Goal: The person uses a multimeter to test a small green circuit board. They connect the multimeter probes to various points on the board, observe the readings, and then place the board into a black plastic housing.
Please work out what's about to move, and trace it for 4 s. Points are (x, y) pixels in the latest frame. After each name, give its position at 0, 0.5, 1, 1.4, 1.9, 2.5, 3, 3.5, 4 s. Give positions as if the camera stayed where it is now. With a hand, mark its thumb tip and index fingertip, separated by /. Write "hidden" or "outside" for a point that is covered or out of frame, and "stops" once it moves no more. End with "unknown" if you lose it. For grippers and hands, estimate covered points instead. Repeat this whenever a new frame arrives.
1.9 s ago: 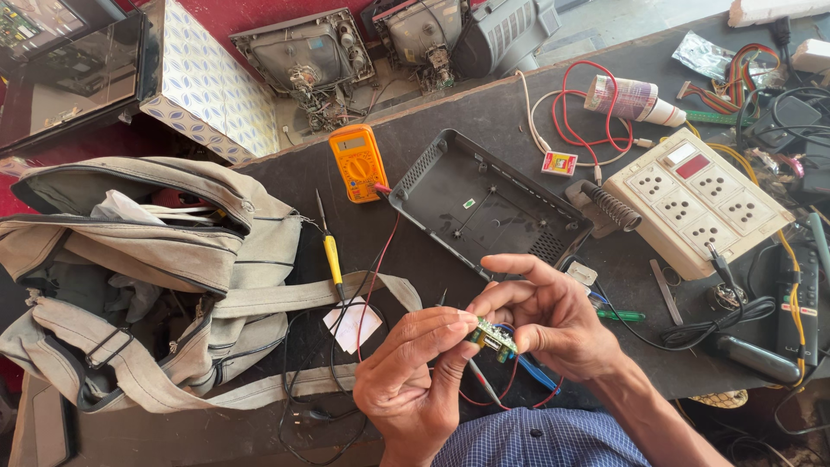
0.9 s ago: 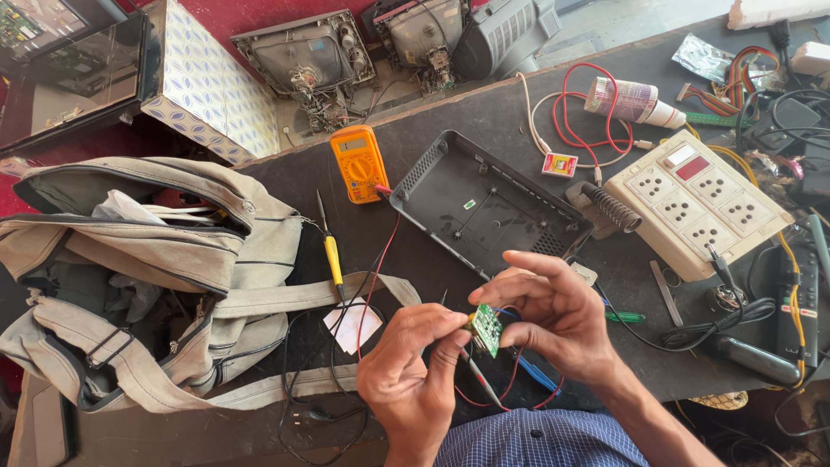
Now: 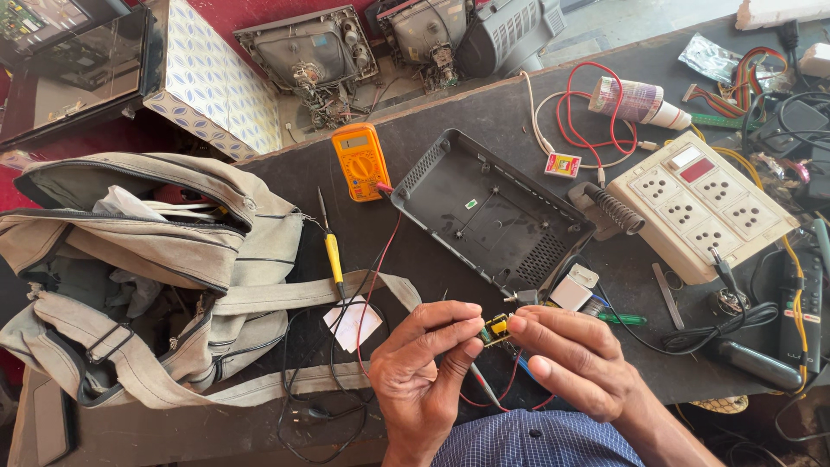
small green circuit board: (495, 330) (498, 330) (497, 326) (503, 317) (501, 313) (498, 312) (501, 312) (495, 315) (493, 316)
left hand: (482, 340)/(479, 322) (486, 327)/(486, 311) (482, 317)/(483, 301) (477, 306)/(477, 293) (477, 302)/(478, 290) (476, 302)/(477, 289) (475, 306)/(476, 290) (479, 313)/(475, 296) (480, 313)/(474, 298)
right hand: (519, 361)/(536, 351) (502, 350)/(531, 293) (505, 346)/(525, 277) (534, 335)/(500, 270) (535, 325)/(498, 280) (531, 323)/(499, 284) (534, 316)/(497, 284) (520, 328)/(491, 293) (517, 326)/(488, 294)

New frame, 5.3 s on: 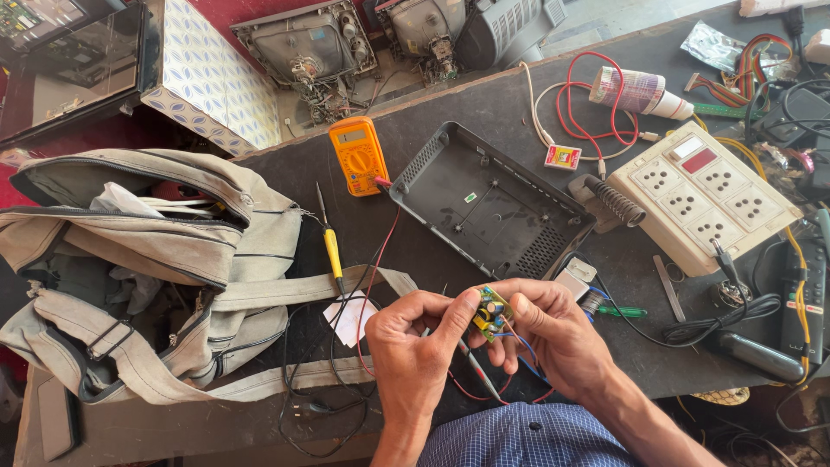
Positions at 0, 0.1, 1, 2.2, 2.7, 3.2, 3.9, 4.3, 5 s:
right hand: (519, 295)/(475, 296) (517, 293)/(476, 292) (509, 297)/(477, 273) (508, 312)/(475, 268) (523, 285)/(475, 262) (522, 287)/(474, 262) (522, 280)/(474, 262) stops

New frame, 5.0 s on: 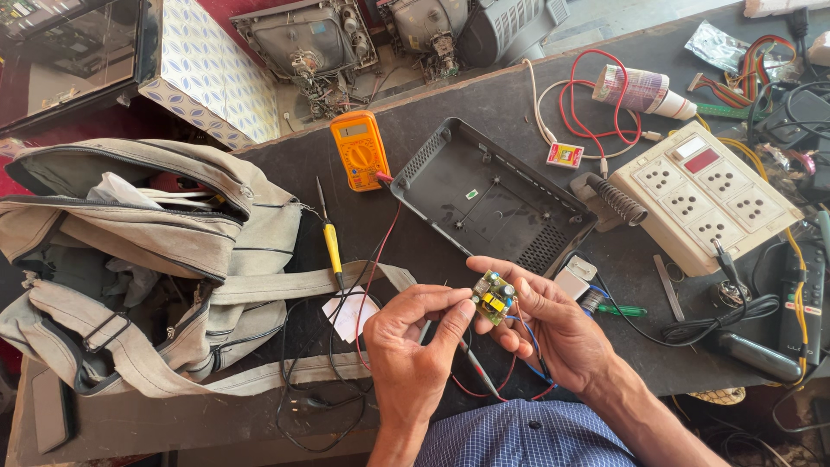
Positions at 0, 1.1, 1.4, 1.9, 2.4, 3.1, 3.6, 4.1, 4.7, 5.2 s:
small green circuit board: (493, 297) (492, 296) (487, 284) (490, 284) (489, 285) (486, 285) (487, 287) (486, 288) (479, 284) (482, 228)
left hand: (468, 306)/(467, 293) (469, 302)/(465, 283) (473, 303)/(468, 284) (469, 302)/(466, 281) (470, 303)/(468, 285) (470, 302)/(467, 284) (482, 312)/(474, 291) (487, 314)/(477, 292) (478, 305)/(468, 284) (398, 305)/(382, 276)
right hand: (522, 276)/(475, 260) (515, 297)/(497, 245) (501, 310)/(524, 236) (492, 313)/(533, 248) (491, 311)/(531, 255) (489, 314)/(531, 257) (490, 311)/(542, 253) (490, 312)/(542, 250) (487, 305)/(531, 241) (486, 242)/(500, 192)

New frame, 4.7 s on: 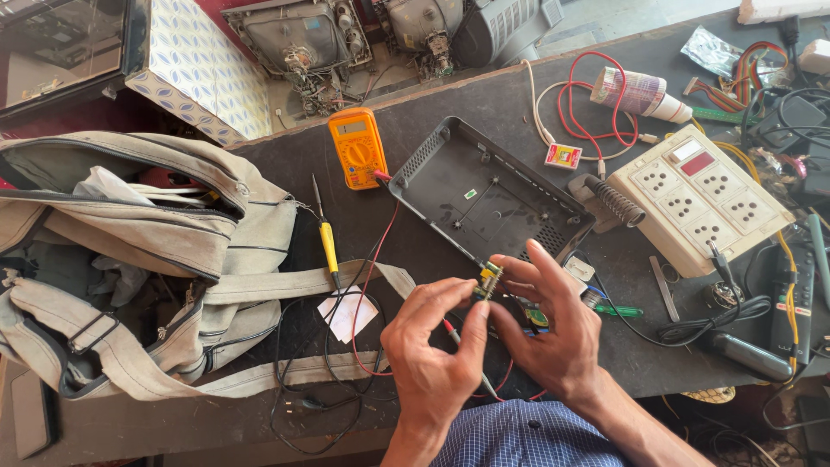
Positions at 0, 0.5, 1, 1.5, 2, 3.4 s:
small green circuit board: (488, 282) (482, 227) (513, 236) stops
red-tipped multimeter probe: (469, 357) (469, 357) (469, 357) (436, 352) hidden (440, 341)
black power cord with plug: (311, 384) (311, 384) (311, 384) (311, 384) (319, 370) (275, 380)
left hand: (479, 304)/(469, 283) (396, 305)/(380, 275) (385, 313)/(372, 283) (330, 373)/(313, 350) (350, 397)/(340, 376) (184, 334)/(159, 292)
right hand: (487, 305)/(533, 241) (483, 243)/(498, 193) (548, 247)/(560, 203) (440, 372)/(436, 348) (406, 369)/(388, 339) (479, 285)/(451, 238)

